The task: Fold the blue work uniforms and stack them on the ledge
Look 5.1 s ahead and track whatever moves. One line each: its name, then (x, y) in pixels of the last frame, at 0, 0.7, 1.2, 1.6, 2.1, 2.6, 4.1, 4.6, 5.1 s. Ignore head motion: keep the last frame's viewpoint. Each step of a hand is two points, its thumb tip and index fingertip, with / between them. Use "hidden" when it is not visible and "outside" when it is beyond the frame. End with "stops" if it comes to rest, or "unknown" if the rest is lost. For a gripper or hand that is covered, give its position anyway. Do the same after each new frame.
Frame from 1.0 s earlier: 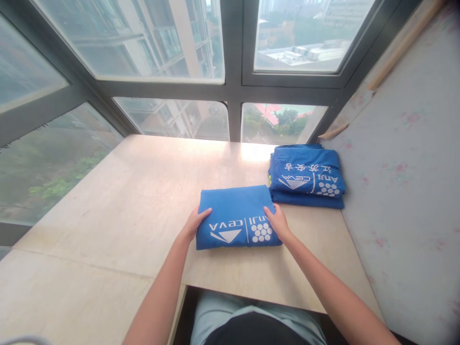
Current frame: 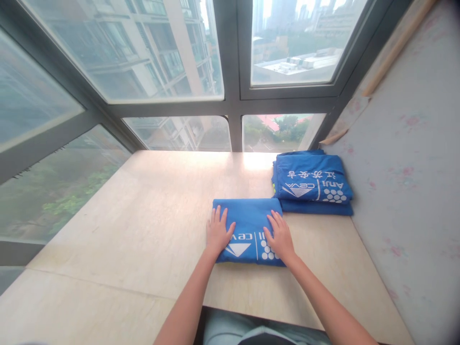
blue work jacket with reflective stripes: (248, 231) (250, 250) (284, 197) (312, 171) stops
left hand: (232, 222)/(225, 209) (215, 248)/(221, 244) (243, 206)/(241, 195) (278, 178)/(274, 176) (248, 239)/(252, 241) (250, 237)/(252, 240) (251, 256)/(256, 258) stops
right hand: (266, 228)/(267, 216) (285, 242)/(281, 242) (336, 205)/(331, 200) (360, 185)/(364, 177) (293, 243)/(289, 245) (293, 239)/(291, 242) (278, 246)/(276, 248) stops

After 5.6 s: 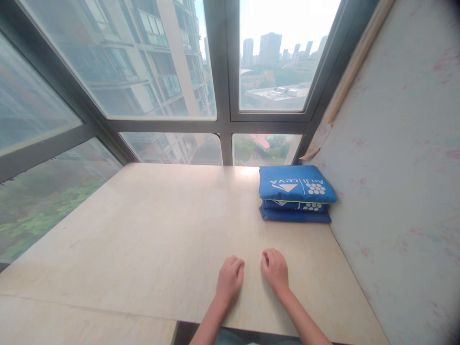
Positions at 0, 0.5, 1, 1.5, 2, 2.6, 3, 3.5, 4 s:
left hand: (240, 267)/(244, 270) (240, 267)/(244, 270) (240, 267)/(245, 269) (240, 267)/(244, 269) (240, 266)/(244, 270) (240, 267)/(245, 269) (240, 266)/(245, 269) (227, 254)/(231, 254) (225, 257)/(230, 256)
right hand: (266, 257)/(264, 258) (266, 257)/(264, 258) (266, 257)/(265, 259) (266, 257)/(264, 259) (266, 257)/(264, 259) (266, 257)/(264, 259) (266, 257)/(264, 259) (287, 232)/(284, 233) (284, 185)/(293, 180)

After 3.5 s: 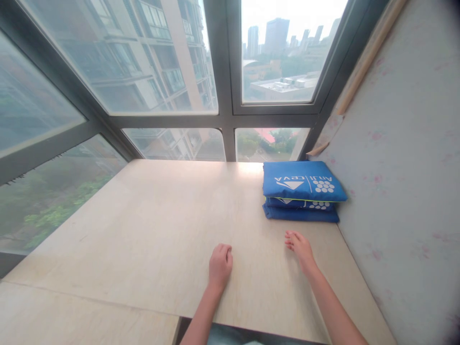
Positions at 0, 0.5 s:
right hand: (291, 231)/(287, 232) (288, 182)/(298, 176)

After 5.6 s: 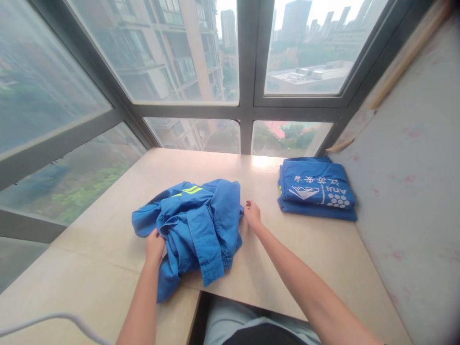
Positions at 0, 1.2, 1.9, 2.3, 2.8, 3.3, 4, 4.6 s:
left hand: (165, 221)/(162, 219) (216, 232)/(214, 225) (204, 240)/(205, 238) (209, 232)/(210, 230) (209, 234)/(209, 220) (209, 231)/(210, 224) (207, 231)/(210, 228) (177, 251)/(185, 243)
right hand: (239, 203)/(241, 199) (221, 226)/(217, 227) (225, 223)/(220, 222) (224, 218)/(219, 214) (215, 226)/(209, 224) (214, 227)/(212, 226) (214, 228)/(211, 227) (237, 221)/(233, 220)

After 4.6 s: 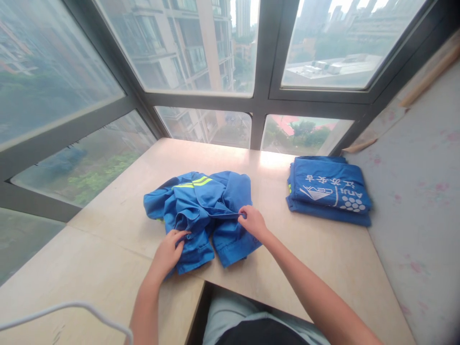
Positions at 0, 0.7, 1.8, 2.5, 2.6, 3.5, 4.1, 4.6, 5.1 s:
blue work jacket with reflective stripes: (204, 216) (202, 219) (202, 219) (202, 222) (202, 222) (203, 225) (202, 227) (200, 228) (201, 231)
left hand: (183, 240)/(191, 232) (209, 216)/(208, 207) (212, 214)/(212, 210) (207, 218)/(211, 217) (216, 222)/(219, 222) (210, 210)/(211, 202) (205, 210)/(208, 211) (199, 213)/(204, 211) (206, 214)/(206, 211)
right hand: (243, 215)/(239, 214) (215, 210)/(212, 208) (214, 209)/(211, 211) (213, 209)/(211, 211) (211, 207)/(209, 208) (214, 207)/(213, 206) (208, 207)/(207, 209) (204, 211)/(205, 214) (208, 207)/(207, 209)

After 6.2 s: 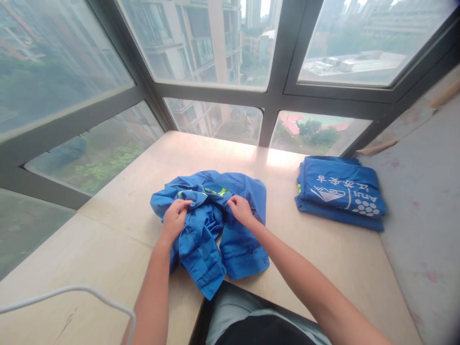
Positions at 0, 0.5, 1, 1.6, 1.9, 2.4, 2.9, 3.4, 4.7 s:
blue work jacket with reflective stripes: (213, 224) (213, 225) (211, 227) (212, 227) (212, 227) (212, 229) (212, 230) (214, 230) (195, 201)
left hand: (187, 205)/(192, 204) (193, 207)/(198, 203) (212, 204)/(212, 199) (205, 198)/(207, 197) (207, 201)/(210, 199) (205, 202)/(209, 203) (203, 205)/(209, 203) (198, 210)/(205, 207) (227, 190)/(231, 184)
right hand: (230, 201)/(228, 204) (223, 192)/(221, 191) (219, 192)/(216, 193) (211, 197)/(209, 195) (215, 192)/(211, 193) (212, 197)/(209, 196) (214, 201)/(209, 201) (225, 188)/(223, 188) (246, 168)/(240, 164)

